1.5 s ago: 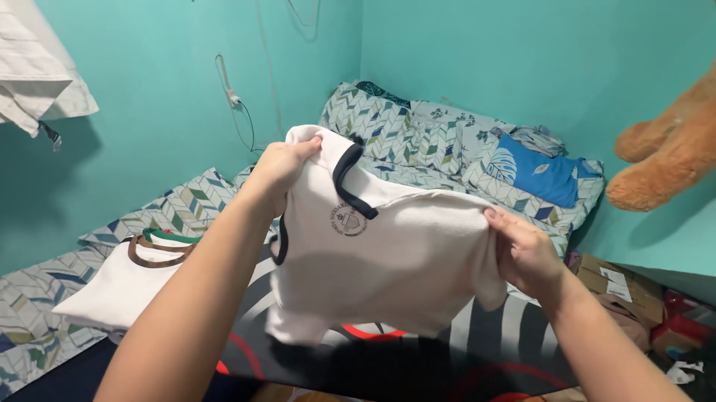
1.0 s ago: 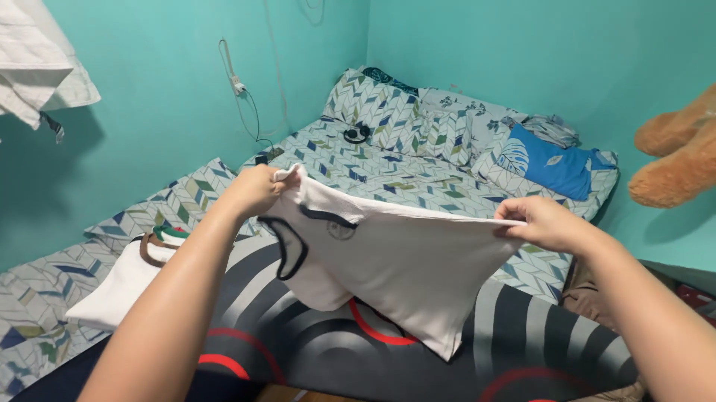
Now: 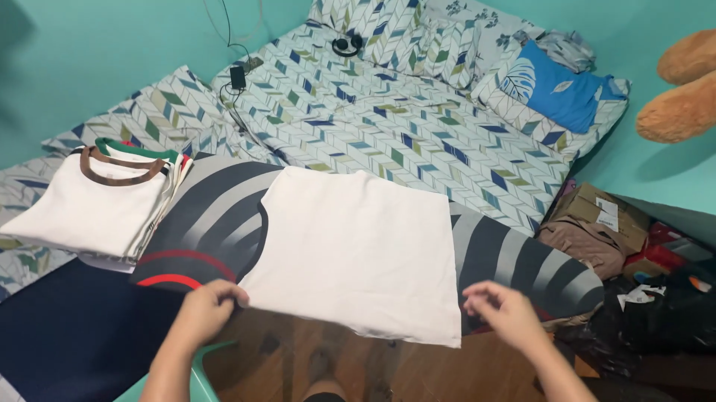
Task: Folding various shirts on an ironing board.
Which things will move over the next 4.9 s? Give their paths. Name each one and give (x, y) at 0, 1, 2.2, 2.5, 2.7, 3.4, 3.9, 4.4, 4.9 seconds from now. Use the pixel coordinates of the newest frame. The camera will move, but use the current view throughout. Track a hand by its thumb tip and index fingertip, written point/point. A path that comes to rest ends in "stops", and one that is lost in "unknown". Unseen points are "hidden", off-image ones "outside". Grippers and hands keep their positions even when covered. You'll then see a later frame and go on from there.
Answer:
white shirt with black trim: (356, 251) (378, 232) (360, 252) (359, 248) (364, 250) (372, 242) (371, 242) (371, 252) (356, 253)
left hand: (231, 307)/(244, 299) (307, 157)/(301, 151) (326, 280)/(310, 249) (370, 266)/(364, 238) (331, 231)/(322, 203) (307, 196)/(298, 172) (308, 197)/(299, 173) (299, 261)/(291, 230) (244, 308)/(271, 290)
right hand: (473, 301)/(466, 297) (460, 182)/(473, 174) (407, 298)/(424, 267) (375, 277)/(382, 244) (438, 277)/(459, 251) (455, 216)/(476, 196) (450, 233)/(466, 209) (463, 288)/(482, 261) (459, 347)/(441, 323)

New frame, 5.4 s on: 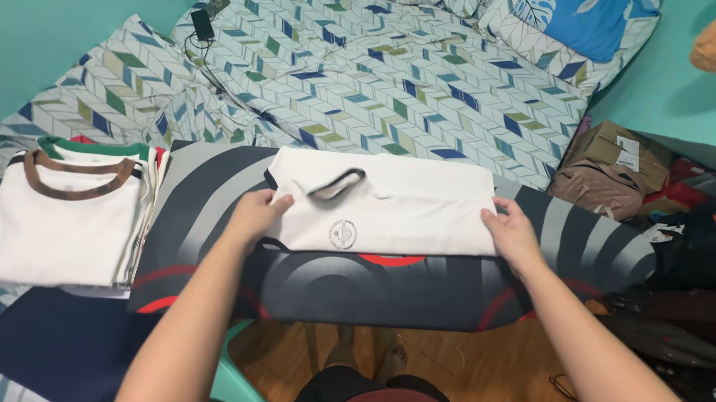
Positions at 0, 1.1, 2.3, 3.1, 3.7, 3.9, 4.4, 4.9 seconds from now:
white shirt with black trim: (386, 207) (380, 224) (402, 197) (387, 224) (391, 225) (391, 228) (323, 215) (318, 207)
left hand: (291, 198)/(292, 206) (326, 287)/(297, 248) (312, 123)/(322, 120) (335, 197)/(319, 170) (319, 200)/(299, 174) (282, 207)/(278, 180) (279, 186)/(304, 195) (283, 205)/(272, 180)
right hand: (483, 213)/(489, 203) (420, 288)/(435, 247) (505, 152)/(505, 133) (436, 223)/(451, 189) (496, 227)/(514, 203) (488, 233)/(508, 229) (324, 205)/(331, 195) (314, 218)/(314, 182)

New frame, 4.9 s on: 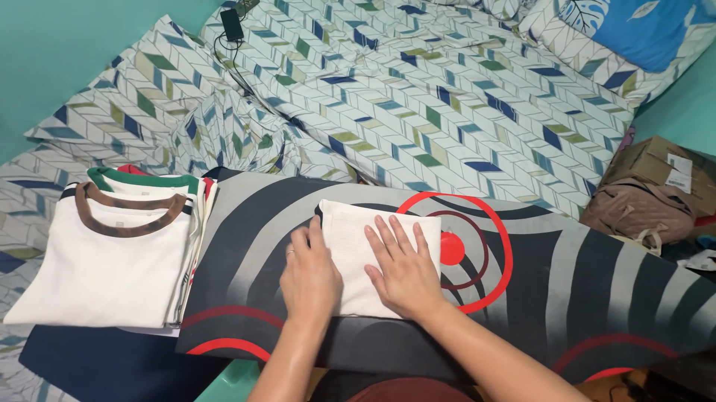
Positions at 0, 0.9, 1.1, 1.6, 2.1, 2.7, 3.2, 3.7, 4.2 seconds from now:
white shirt with black trim: (375, 259) (442, 197) (432, 189) (396, 264) (400, 271) (275, 266) (262, 270) (262, 270) hidden
white shirt with brown collar: (110, 259) (110, 259) (110, 259) (110, 259) (110, 259) (110, 259) (128, 275) (161, 244) (273, 265)
left hand: (334, 252)/(320, 223) (309, 237)/(313, 223) (321, 258)/(334, 248) (383, 300)/(354, 270) (390, 309)/(352, 282) (226, 325)/(193, 323) (123, 301)/(127, 303) (121, 270)/(124, 235) (233, 292)/(238, 283)
right hand: (368, 269)/(368, 229) (445, 178)/(454, 167) (392, 242)/(399, 225) (379, 291)/(359, 261) (433, 249)/(443, 221) (318, 232)/(308, 200) (220, 341)/(220, 336) (218, 201)/(207, 195) (312, 242)/(312, 229)

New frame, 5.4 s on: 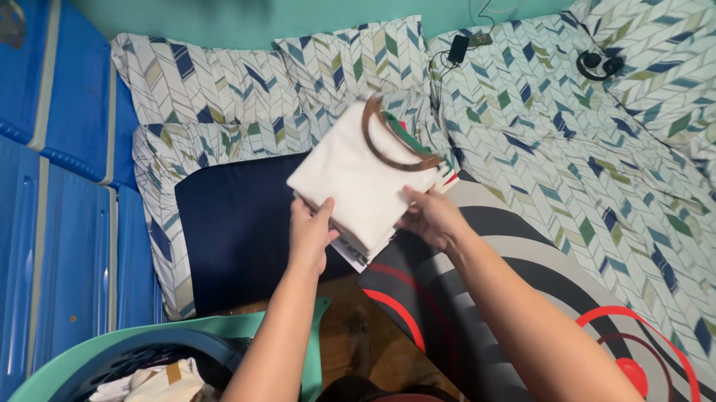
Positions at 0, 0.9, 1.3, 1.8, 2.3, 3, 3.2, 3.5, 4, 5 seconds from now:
white shirt with brown collar: (364, 173) (363, 185) (368, 162) (366, 178) (354, 192) (335, 248) stops
folded shirt bundle with green and red collars: (408, 143) (409, 152) (376, 173) (416, 138) (402, 162) (417, 205) stops
cream shirt with mustard stripes: (154, 384) (154, 384) (154, 384) (154, 384) (154, 384) (222, 370) (234, 358) (264, 364) outside outside
left hand: (331, 200)/(316, 192) (363, 201)/(330, 201) (365, 168)/(346, 148) (361, 203)/(318, 187) (357, 241)/(353, 250) outside outside outside unknown
right hand: (409, 184)/(406, 178) (382, 242)/(380, 255) (438, 154)/(400, 157) (416, 194)/(414, 189) (398, 277)/(392, 282) outside outside outside unknown

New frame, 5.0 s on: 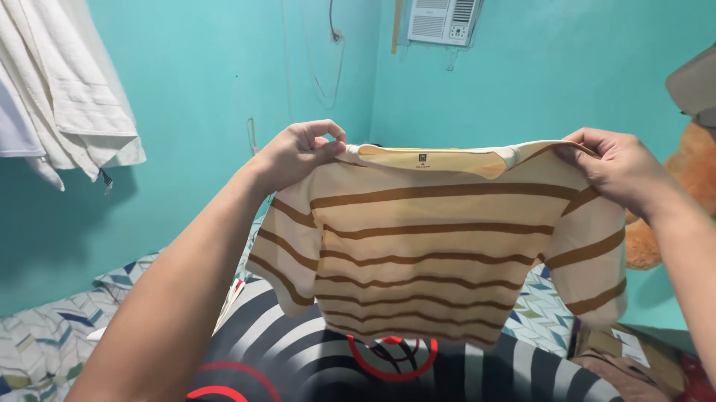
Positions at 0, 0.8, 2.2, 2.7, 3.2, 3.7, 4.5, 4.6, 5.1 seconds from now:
cream shirt with mustard stripes: (425, 240) (382, 285) (419, 259) (375, 373) (380, 384) (399, 393) outside (394, 398) (384, 377)
left hand: (346, 147)/(344, 153) (397, 235)/(387, 185) (271, 237)/(283, 231) outside (265, 328)/(258, 325) (300, 266)/(301, 273) (322, 319)/(308, 298) (376, 352)/(363, 325) outside/(355, 369)
right hand: (557, 146)/(554, 158) (411, 201)/(405, 203) (593, 291)/(594, 290) outside (498, 347)/(498, 338) (496, 276)/(500, 280) (477, 341)/(492, 320) (400, 368)/(409, 336) outside/(399, 385)

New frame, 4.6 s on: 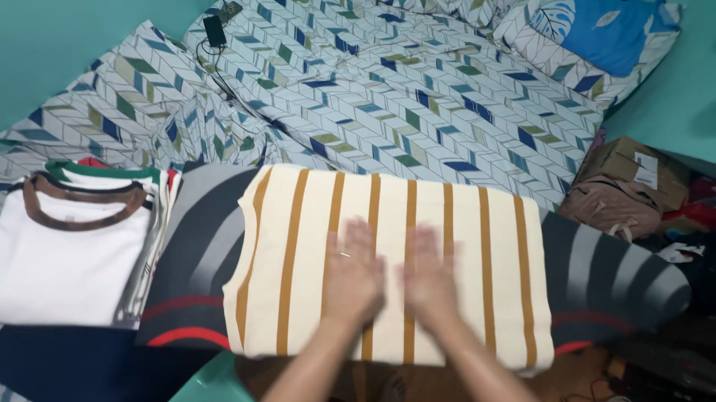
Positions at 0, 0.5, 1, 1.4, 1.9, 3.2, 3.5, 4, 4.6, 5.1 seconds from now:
cream shirt with mustard stripes: (389, 266) (377, 271) (379, 277) (380, 258) (394, 257) (379, 267) (380, 275) (385, 274) (378, 273) (391, 259)
left hand: (376, 258)/(360, 225) (365, 317)/(351, 279) (286, 306)/(281, 267) (282, 252)/(263, 220) (284, 209)/(266, 180) (276, 222)/(257, 197) (355, 316)/(344, 273) (321, 340)/(307, 303) (273, 375)/(270, 355) (225, 287)/(228, 277)
right hand: (403, 267)/(416, 232) (390, 329)/(403, 290) (311, 318)/(318, 275) (475, 288)/(507, 261) (474, 215)/(494, 190) (490, 275)/(518, 250) (420, 319)/(445, 281) (488, 339)/(504, 307) (520, 380)/(512, 374) (576, 304)/(560, 290)

